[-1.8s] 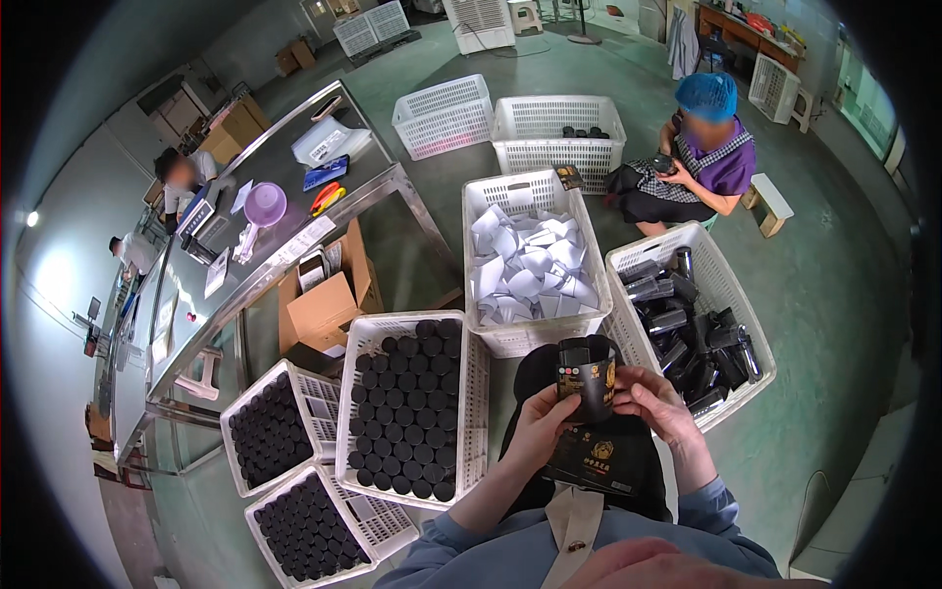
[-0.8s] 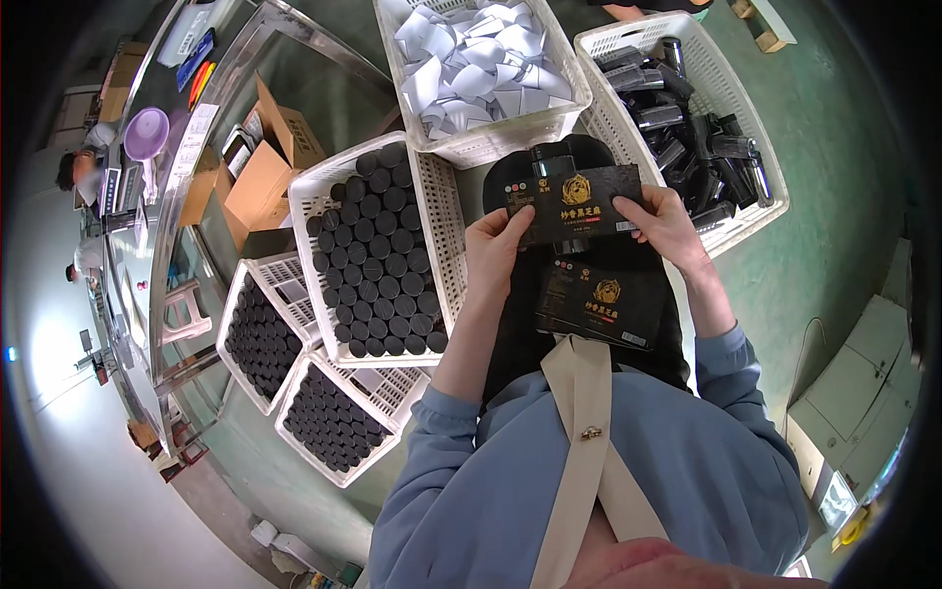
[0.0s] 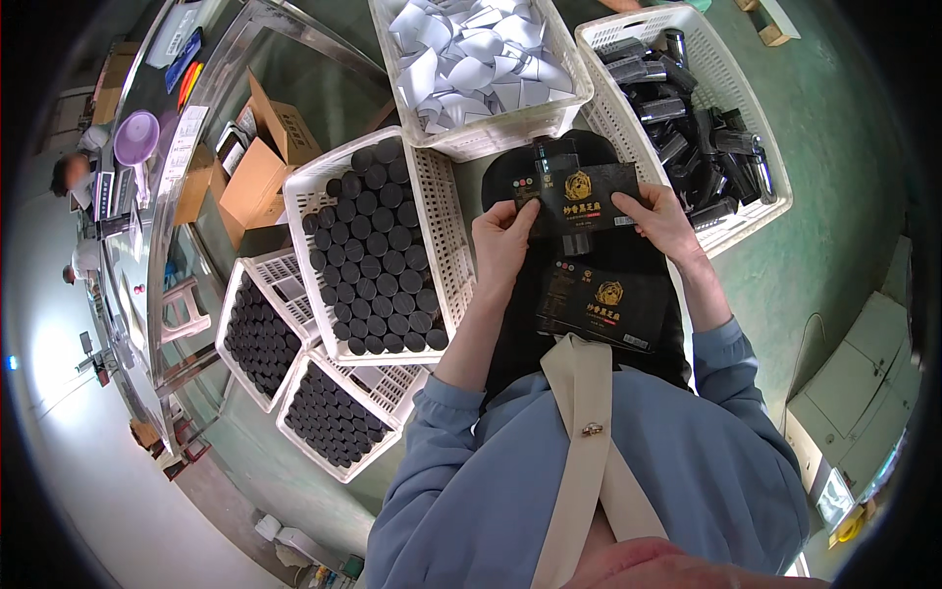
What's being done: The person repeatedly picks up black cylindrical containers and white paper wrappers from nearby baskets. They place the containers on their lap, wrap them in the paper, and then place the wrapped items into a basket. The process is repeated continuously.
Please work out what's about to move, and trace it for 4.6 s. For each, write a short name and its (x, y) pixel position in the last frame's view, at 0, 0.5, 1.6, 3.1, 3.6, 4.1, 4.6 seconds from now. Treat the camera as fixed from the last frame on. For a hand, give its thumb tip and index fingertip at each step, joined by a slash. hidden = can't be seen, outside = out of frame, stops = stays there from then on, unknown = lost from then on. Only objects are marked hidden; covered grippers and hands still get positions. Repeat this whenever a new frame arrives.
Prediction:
black cylindrical jar: (565, 194) (584, 191) (583, 278) (299, 190) (339, 180) hidden hidden
black and gold label: (578, 199) (586, 199) (571, 225) hidden hidden hidden hidden
black cylindrical jar: hidden hidden (761, 168) (761, 168) (761, 168) (742, 152) (718, 161)
left hand: (535, 203)/(536, 216) (541, 204)/(529, 191) (555, 228)/(572, 209) (323, 177)/(296, 193) (343, 176)/(324, 186) (486, 222)/(469, 198) (531, 222)/(536, 208)
right hand: (616, 198)/(626, 213) (614, 201)/(631, 213) (598, 229)/(590, 197) (613, 176)/(621, 144) (646, 162)/(647, 149) (722, 176)/(727, 144) (723, 175)/(735, 170)

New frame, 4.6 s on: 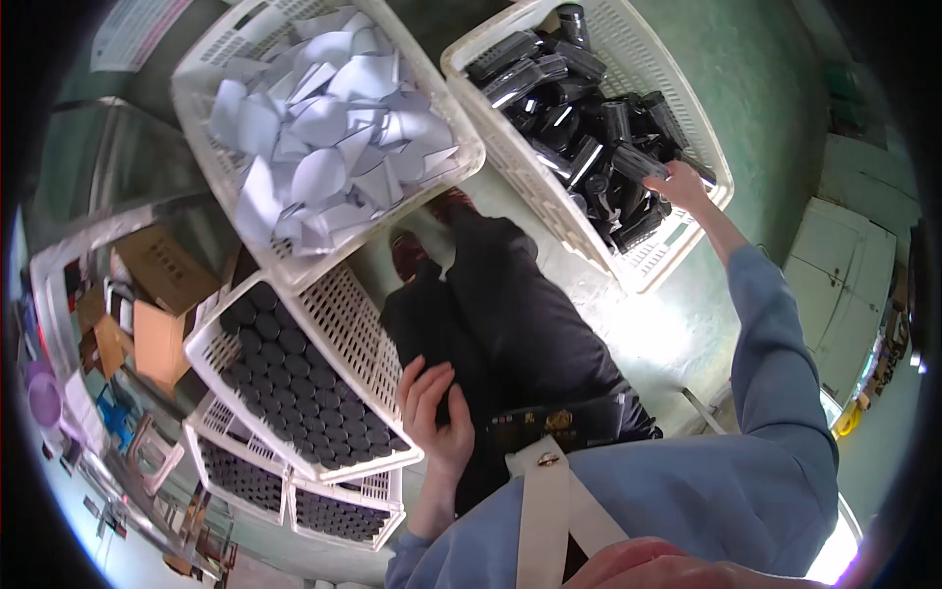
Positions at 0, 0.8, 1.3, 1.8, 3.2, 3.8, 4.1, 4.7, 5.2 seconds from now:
black cylindrical jar: (643, 166) (476, 385) (478, 398) stops
black and gold label: hidden (514, 436) (514, 438) (556, 450) (567, 476) (675, 276) (696, 281) (524, 464) (497, 391)
white backing paper: hidden hidden hidden hidden hidden (435, 400) (267, 188) hidden hidden
left hand: (451, 385)/(452, 373) (482, 344)/(402, 290) (437, 428)/(420, 407) (507, 471)/(508, 461) (538, 470)/(535, 473) (345, 417)/(345, 413) (222, 186)/(229, 175) (498, 458)/(498, 436) (457, 420)/(451, 397)
right hand: (653, 186)/(665, 172) (531, 434)/(528, 416) (528, 427)/(527, 411) (554, 417)/(556, 407) (550, 479)/(542, 471) (727, 259)/(719, 256) (731, 293)/(722, 286) (563, 484)/(562, 485) (556, 369)/(556, 356)

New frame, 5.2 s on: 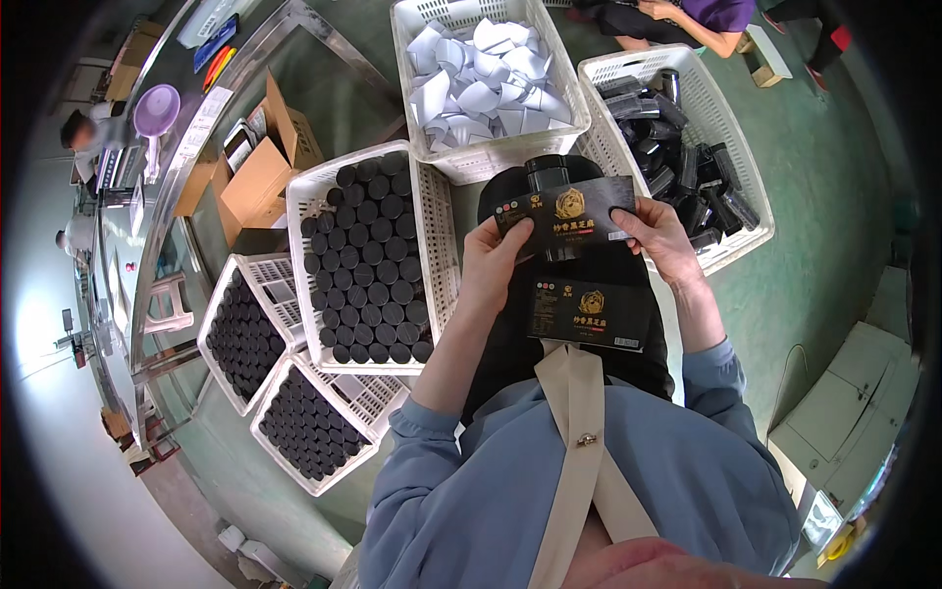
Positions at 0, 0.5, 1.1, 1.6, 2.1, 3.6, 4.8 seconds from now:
black cylindrical jar: (555, 206) (555, 206) (555, 206) (563, 204) (576, 210) (306, 187) hidden
left hand: (531, 226)/(532, 213) (526, 215)/(513, 194) (534, 213)/(519, 192) (551, 210)/(541, 203) (566, 218)/(561, 200) (326, 186)/(294, 186) (446, 206)/(444, 198)
right hand: (614, 214)/(614, 221) (610, 208)/(622, 227) (609, 209)/(618, 226) (609, 210)/(618, 226) (603, 219)/(605, 223) (715, 214)/(729, 200) (739, 235)/(747, 210)

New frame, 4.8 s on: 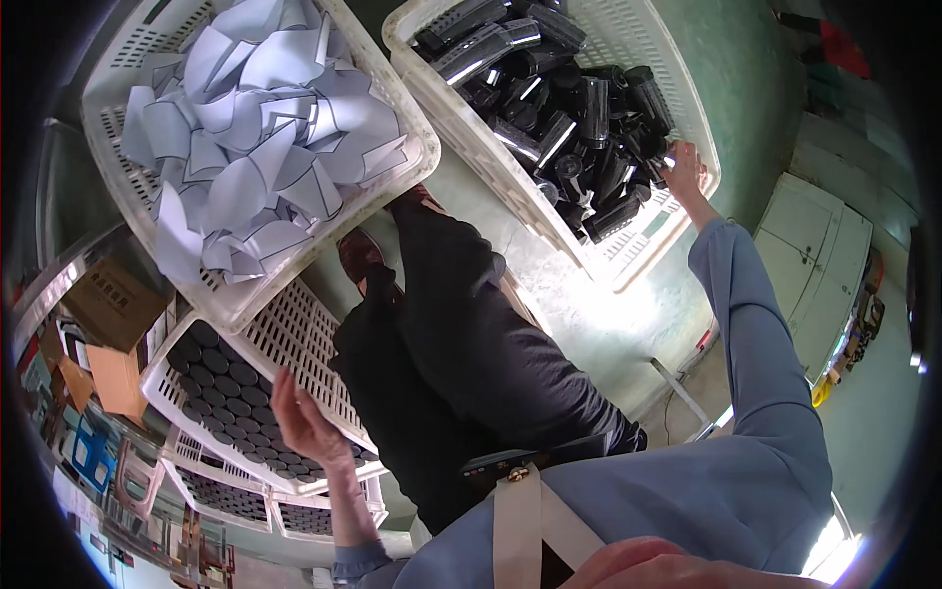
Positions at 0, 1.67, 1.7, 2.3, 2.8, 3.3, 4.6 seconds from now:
black cylindrical jar: (658, 159) (467, 467) stops
black and gold label: hidden (506, 472) (506, 472) (510, 482) (535, 482) (537, 479) (738, 290)
left hand: (300, 394)/(291, 377) (477, 477)/(472, 477) (476, 478)/(471, 477) (471, 493)/(457, 490) (489, 498)/(487, 495) (492, 489)/(492, 488) (234, 394)/(237, 383)
right hand: (668, 170)/(677, 139) (507, 468)/(488, 471) (506, 468)/(489, 471) (505, 478)/(511, 475) (525, 467)/(531, 457) (527, 467)/(534, 458) (780, 316)/(776, 305)

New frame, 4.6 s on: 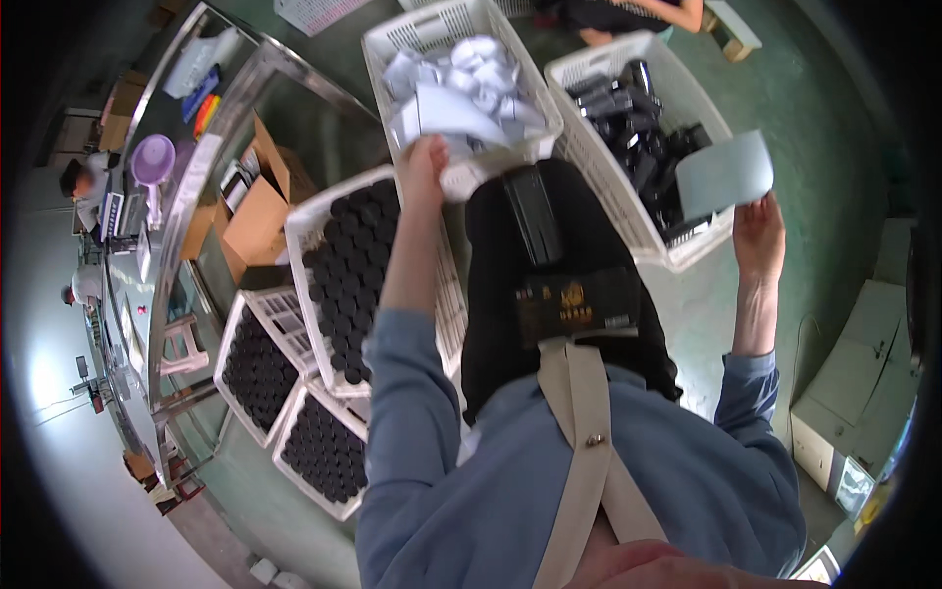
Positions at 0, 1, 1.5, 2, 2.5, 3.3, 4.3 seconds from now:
black and gold label: (724, 174) (705, 210) (726, 211) (726, 228) (668, 169) (536, 235) (548, 224)
white backing paper: (449, 118) (494, 120) hidden hidden hidden hidden hidden
small stack of black and gold labels: hidden (574, 316) (555, 213) (597, 132) hidden hidden hidden
left hand: (431, 142)/(431, 147) (583, 339)/(579, 300) (570, 205)/(573, 192) (608, 111)/(603, 104) (653, 184)/(654, 179) (505, 232)/(515, 218) (506, 233)/(494, 213)
right hand: (768, 192)/(759, 182) (742, 221)/(732, 217) (759, 225)/(752, 227) (762, 241)/(754, 242) (663, 215)/(669, 204) (581, 196)/(575, 194) (592, 200)/(611, 216)

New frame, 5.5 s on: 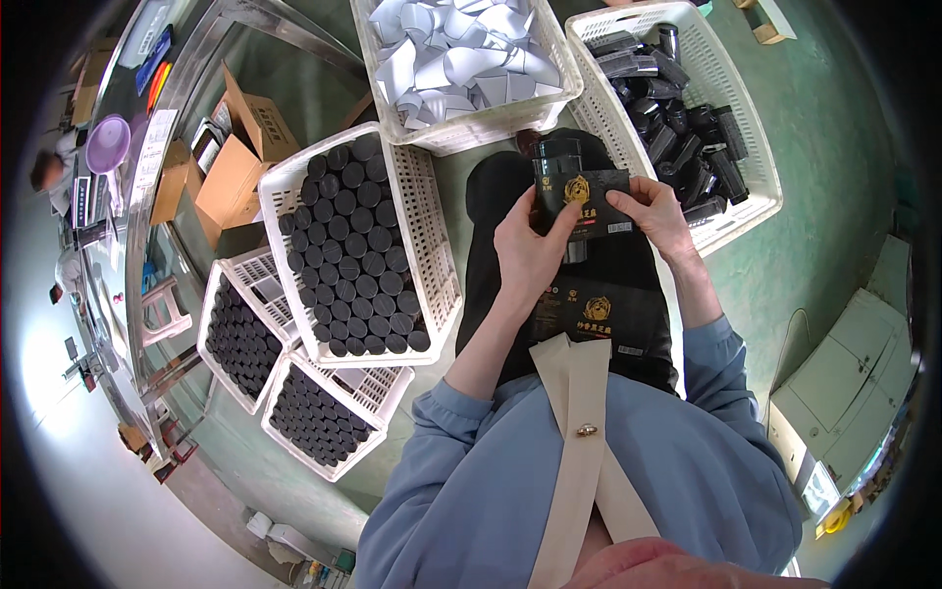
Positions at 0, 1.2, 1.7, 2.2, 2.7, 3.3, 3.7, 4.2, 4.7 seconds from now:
black cylindrical jar: (564, 199) (493, 241) (285, 214) (274, 207) (293, 219) hidden hidden hidden hidden
black and gold label: (578, 205) hidden (292, 212) hidden hidden hidden hidden hidden hidden
black cylindrical jar: hidden hidden hidden hidden hidden (664, 192) (679, 176) (526, 223) (550, 215)
left hand: (567, 205)/(543, 188) (557, 255)/(510, 208) (274, 197)/(262, 205) (287, 195)/(261, 203) (288, 203)/(274, 209) (501, 203)/(479, 179) (496, 199)/(483, 175) (546, 212)/(482, 164) (542, 240)/(515, 202)
right hand: (610, 192)/(614, 200) (494, 267)/(495, 196) (631, 164)/(636, 122) (695, 204)/(696, 183) (704, 206)/(715, 194) (659, 200)/(668, 180) (684, 201)/(706, 185) (577, 322)/(583, 292) (562, 334)/(568, 279)

